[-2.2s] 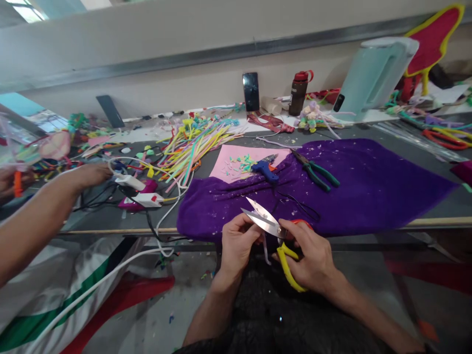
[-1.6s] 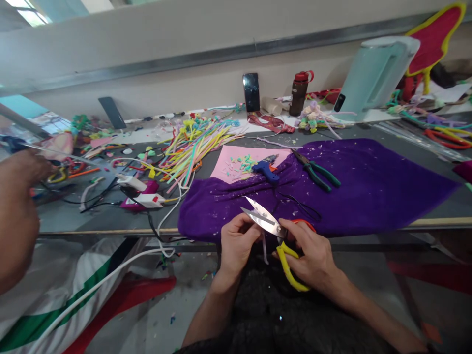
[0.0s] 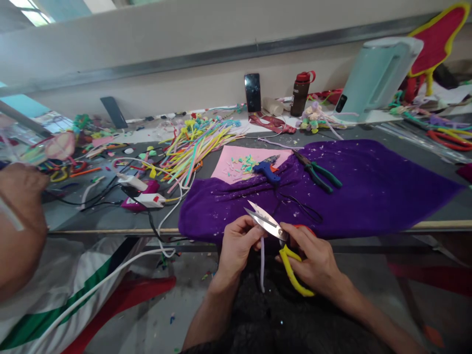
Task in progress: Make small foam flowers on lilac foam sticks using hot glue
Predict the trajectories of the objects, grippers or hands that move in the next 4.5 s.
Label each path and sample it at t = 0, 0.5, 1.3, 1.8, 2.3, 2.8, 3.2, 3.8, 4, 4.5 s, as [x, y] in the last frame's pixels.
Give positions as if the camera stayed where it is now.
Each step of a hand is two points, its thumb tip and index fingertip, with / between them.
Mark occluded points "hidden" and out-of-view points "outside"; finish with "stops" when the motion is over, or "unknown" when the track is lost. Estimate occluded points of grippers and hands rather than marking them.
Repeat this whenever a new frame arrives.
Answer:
scissors with yellow and red handles: [285, 240] [286, 239] [285, 218] [291, 233] [285, 250] [285, 249] [286, 248] [287, 248] [297, 245] [279, 222]
lilac stick with flower tip: [263, 252] [261, 250] [270, 249] [281, 256] [278, 253] [277, 251] [277, 251] [278, 252] [279, 259] [278, 252]
right hand: [282, 255]/[282, 226] [286, 251]/[284, 224] [268, 234]/[271, 208] [279, 253]/[279, 219] [281, 266]/[281, 230] [281, 263]/[281, 230] [283, 261]/[281, 230] [288, 259]/[283, 229] [292, 257]/[288, 228] [266, 242]/[266, 214]

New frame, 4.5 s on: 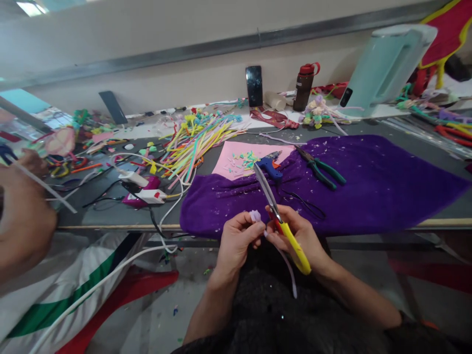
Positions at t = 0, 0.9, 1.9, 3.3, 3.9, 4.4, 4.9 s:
scissors with yellow and red handles: [281, 219] [290, 249] [286, 245] [296, 244] [284, 247] stops
left hand: [264, 224]/[260, 225] [261, 228]/[260, 227] [263, 232]/[262, 232] [255, 228]/[256, 229] stops
right hand: [268, 239]/[268, 211] [285, 263]/[281, 224] [283, 259]/[282, 226] [291, 258]/[288, 227] [283, 259]/[281, 228] stops

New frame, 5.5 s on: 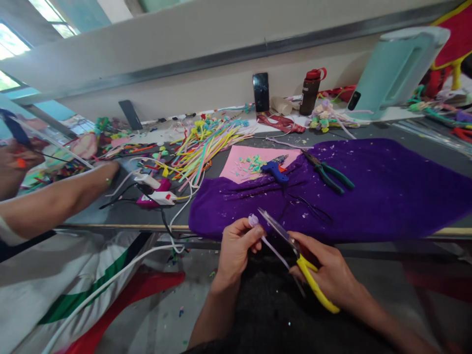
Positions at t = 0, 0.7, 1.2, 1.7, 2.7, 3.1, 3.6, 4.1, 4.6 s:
scissors with yellow and red handles: [298, 253] [298, 252] [292, 252] [292, 250] [328, 257] [321, 260] [335, 215] [374, 161] [359, 161]
lilac stick with flower tip: [280, 257] [265, 256] [267, 256] [269, 256] [253, 248] [251, 255] [252, 261] [261, 255] [263, 255]
left hand: [263, 229]/[260, 230] [264, 232]/[258, 232] [266, 233]/[262, 232] [268, 234]/[265, 233] [247, 238]/[248, 234] [245, 242]/[250, 239] [243, 235]/[246, 231] [248, 231]/[249, 226] [251, 230]/[251, 225]
right hand: [296, 265]/[290, 237] [297, 268]/[291, 235] [290, 265]/[287, 235] [290, 261]/[288, 232] [317, 258]/[311, 231] [314, 262]/[307, 233] [332, 225]/[334, 197] [372, 166]/[379, 150] [356, 165]/[358, 154]

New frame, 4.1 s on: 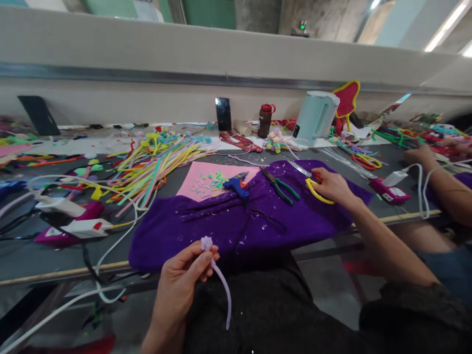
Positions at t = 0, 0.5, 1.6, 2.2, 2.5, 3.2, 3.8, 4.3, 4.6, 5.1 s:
scissors with yellow and red handles: [311, 179] [302, 179] [294, 185] stops
lilac stick with flower tip: [223, 279] [226, 278] [227, 295] [228, 295] [228, 294] [218, 296] [220, 297] [211, 295] stops
left hand: [210, 255]/[210, 249] [213, 253]/[213, 248] [235, 256]/[236, 261] [234, 256]/[234, 261] [234, 255]/[234, 261] [228, 255]/[233, 259] [229, 254]/[235, 259] [227, 251]/[232, 259] [227, 251]/[233, 257] [228, 250]/[234, 256]
right hand: [311, 182]/[314, 170] [301, 182]/[302, 173] [240, 255]/[226, 242] [237, 253]/[227, 246] [236, 253]/[227, 248] [237, 252]/[221, 239] [234, 249]/[223, 245] [234, 248]/[221, 240] [232, 248]/[222, 244] [232, 247]/[223, 246]

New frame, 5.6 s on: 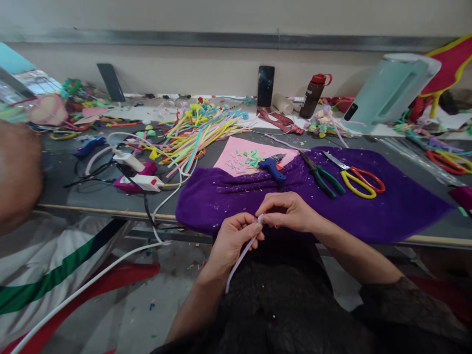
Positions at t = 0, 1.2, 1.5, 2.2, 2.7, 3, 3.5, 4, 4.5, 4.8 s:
lilac stick with flower tip: [242, 256] [244, 255] [241, 252] [243, 257] [241, 252] [243, 245] [245, 245] [235, 243] [233, 224] [231, 220]
left hand: [261, 225]/[259, 227] [262, 226]/[259, 233] [258, 224]/[258, 230] [251, 219]/[256, 230] [256, 223]/[255, 229] [249, 218]/[254, 223] [252, 219]/[254, 228] [237, 219]/[241, 222] [239, 203]/[240, 204] [235, 201]/[236, 202]
right hand: [265, 221]/[257, 217] [267, 227]/[261, 225] [269, 238]/[253, 209] [258, 226]/[248, 212] [259, 224]/[254, 221] [256, 226]/[248, 212] [258, 220]/[252, 213] [277, 203]/[271, 191] [275, 226]/[274, 226] [303, 205]/[302, 208]

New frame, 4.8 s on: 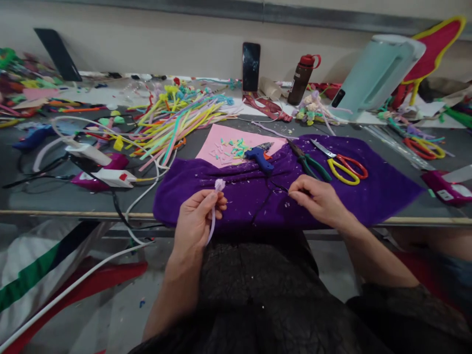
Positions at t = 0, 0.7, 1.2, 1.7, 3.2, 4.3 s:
lilac stick with flower tip: [214, 216] [218, 189] [231, 134] [229, 140] [219, 141] [213, 142]
left hand: [218, 195]/[219, 197] [222, 168]/[223, 173] [237, 114]/[241, 118] [238, 125]/[236, 127] [225, 122]/[229, 128] [206, 115]/[204, 123]
right hand: [291, 196]/[290, 200] [289, 202]/[289, 205] [308, 183]/[304, 183] [302, 184]/[299, 187] [292, 111]/[288, 111] [265, 148]/[264, 149]

